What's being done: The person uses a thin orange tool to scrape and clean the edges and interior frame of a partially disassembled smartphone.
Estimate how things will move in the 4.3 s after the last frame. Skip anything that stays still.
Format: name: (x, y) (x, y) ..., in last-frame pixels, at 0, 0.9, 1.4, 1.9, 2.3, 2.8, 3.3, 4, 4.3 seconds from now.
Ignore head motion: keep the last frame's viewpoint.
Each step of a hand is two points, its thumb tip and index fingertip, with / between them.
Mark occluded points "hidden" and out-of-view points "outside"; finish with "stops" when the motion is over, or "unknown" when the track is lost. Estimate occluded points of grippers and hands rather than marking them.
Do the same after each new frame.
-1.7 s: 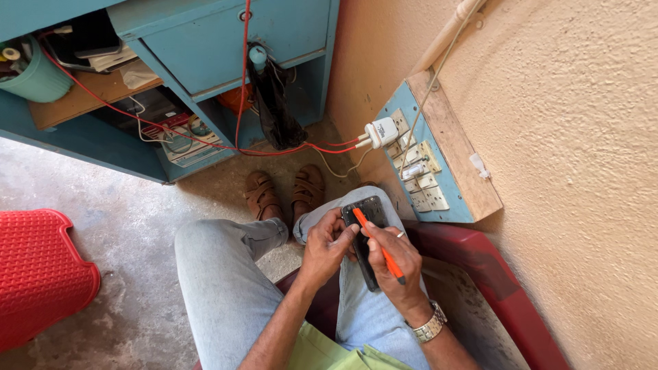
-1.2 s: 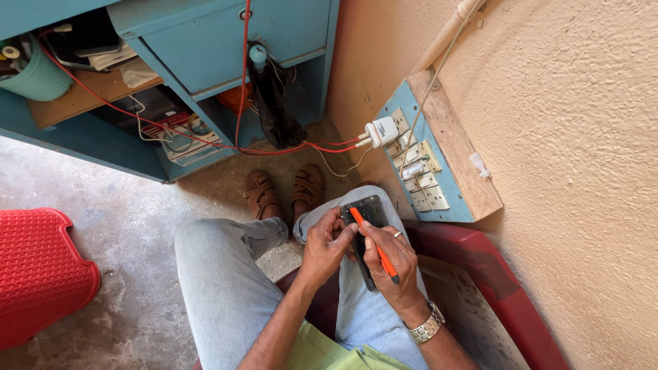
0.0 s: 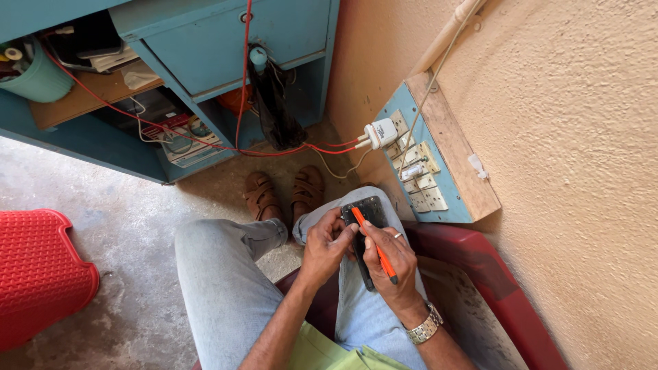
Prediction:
orange scraping tool: (375, 245) (377, 243) (374, 246) (376, 246) (377, 242) (382, 244) (382, 240) (386, 236) (387, 234)
black disassembled smartphone: (370, 241) (370, 240) (369, 240) (370, 241) (371, 240) (361, 252) stops
right hand: (367, 238)/(366, 221) (369, 237)/(367, 221) (367, 239)/(364, 221) (366, 241)/(364, 223) (369, 237)/(367, 219) (373, 236)/(373, 221) (373, 234)/(370, 218) (378, 232)/(373, 215) (379, 231)/(372, 215)

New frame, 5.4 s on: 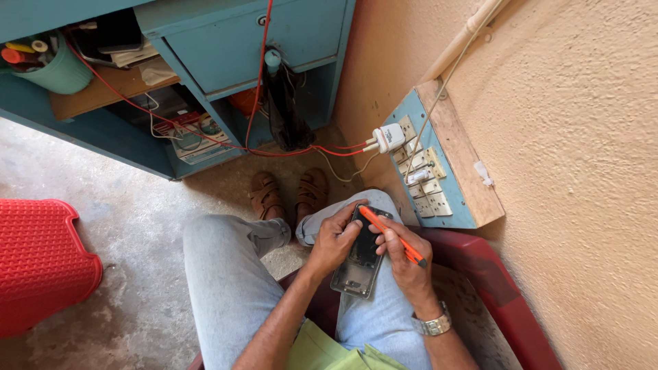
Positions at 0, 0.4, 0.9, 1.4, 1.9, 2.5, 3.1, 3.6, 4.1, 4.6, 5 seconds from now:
right hand: (388, 231)/(380, 216) (386, 231)/(379, 215) (396, 231)/(387, 216) (385, 234)/(378, 219) (381, 235)/(378, 217) (389, 234)/(384, 218) (382, 235)/(379, 217) (385, 235)/(382, 218) (381, 235)/(377, 218) (410, 239)/(393, 220) (389, 242)/(387, 224)

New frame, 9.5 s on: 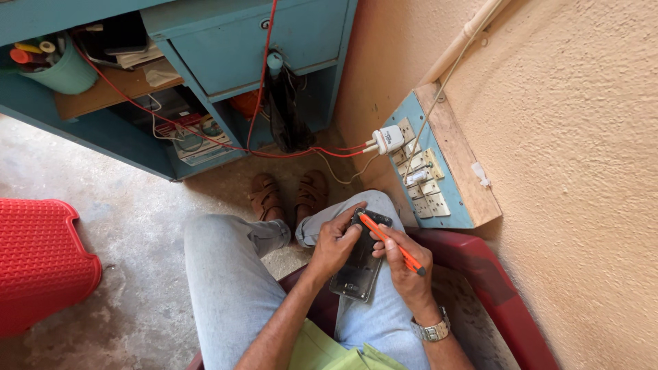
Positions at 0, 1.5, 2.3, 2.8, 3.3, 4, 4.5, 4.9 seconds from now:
black disassembled smartphone: (361, 255) (341, 257) (342, 257) (342, 258) (343, 259) (343, 261) (366, 258) (365, 257)
left hand: (356, 227)/(362, 205) (350, 230)/(364, 209) (350, 230)/(364, 209) (349, 231)/(363, 210) (350, 232)/(362, 210) (351, 233)/(362, 211) (363, 229)/(361, 208) (363, 211)/(360, 207)
right hand: (389, 240)/(381, 225) (380, 244)/(376, 227) (378, 244)/(374, 228) (381, 243)/(376, 229) (377, 245)/(376, 227) (378, 243)/(376, 226) (401, 236)/(394, 218) (394, 235)/(389, 219)

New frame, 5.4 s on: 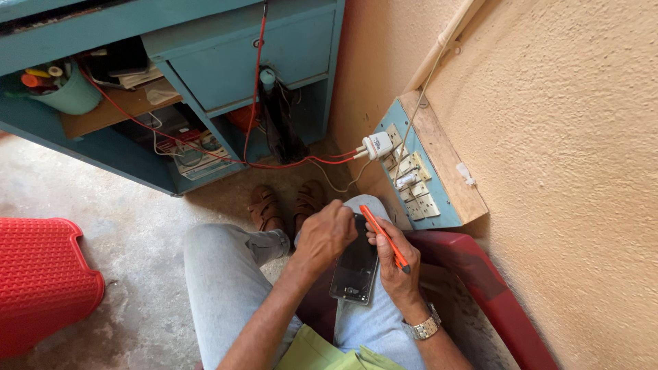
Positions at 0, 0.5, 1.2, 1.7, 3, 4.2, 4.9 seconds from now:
orange scraping tool: (385, 238) (384, 239) (372, 247) (369, 247) (382, 242) (384, 247) (374, 246)
left hand: (352, 219)/(345, 217) (345, 233)/(333, 227) (354, 236)/(346, 219) (354, 236)/(346, 219) (351, 240)/(351, 218) stops
right hand: (380, 235)/(377, 217) (386, 237)/(377, 217) (368, 242)/(366, 226) (364, 243)/(363, 226) (374, 238)/(370, 222) (380, 242)/(376, 227) (369, 243)/(367, 227)

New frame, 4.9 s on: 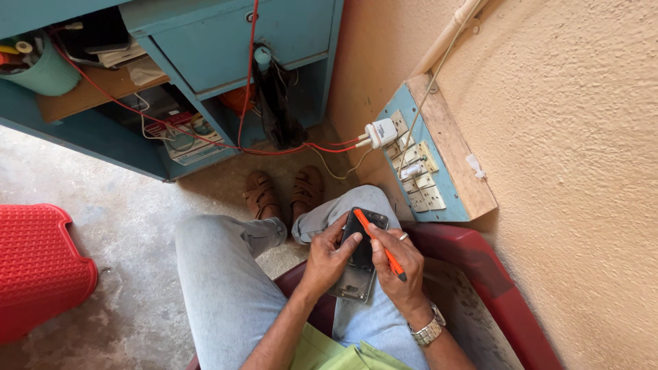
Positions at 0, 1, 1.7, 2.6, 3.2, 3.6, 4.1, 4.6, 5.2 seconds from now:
orange scraping tool: (379, 245) (385, 244) (386, 243) (396, 242) (380, 250) (382, 251) (379, 252) (389, 248) (381, 251)
left hand: (359, 236)/(355, 212) (360, 235)/(355, 212) (360, 235)/(353, 210) (359, 236)/(346, 227) (352, 231)/(351, 219) stops
right hand: (374, 241)/(372, 224) (381, 238)/(377, 224) (382, 237)/(377, 221) (395, 240)/(387, 224) (376, 247)/(373, 229) (377, 248)/(374, 230) (373, 249)/(372, 230) (386, 244)/(384, 227) (377, 247)/(374, 230)

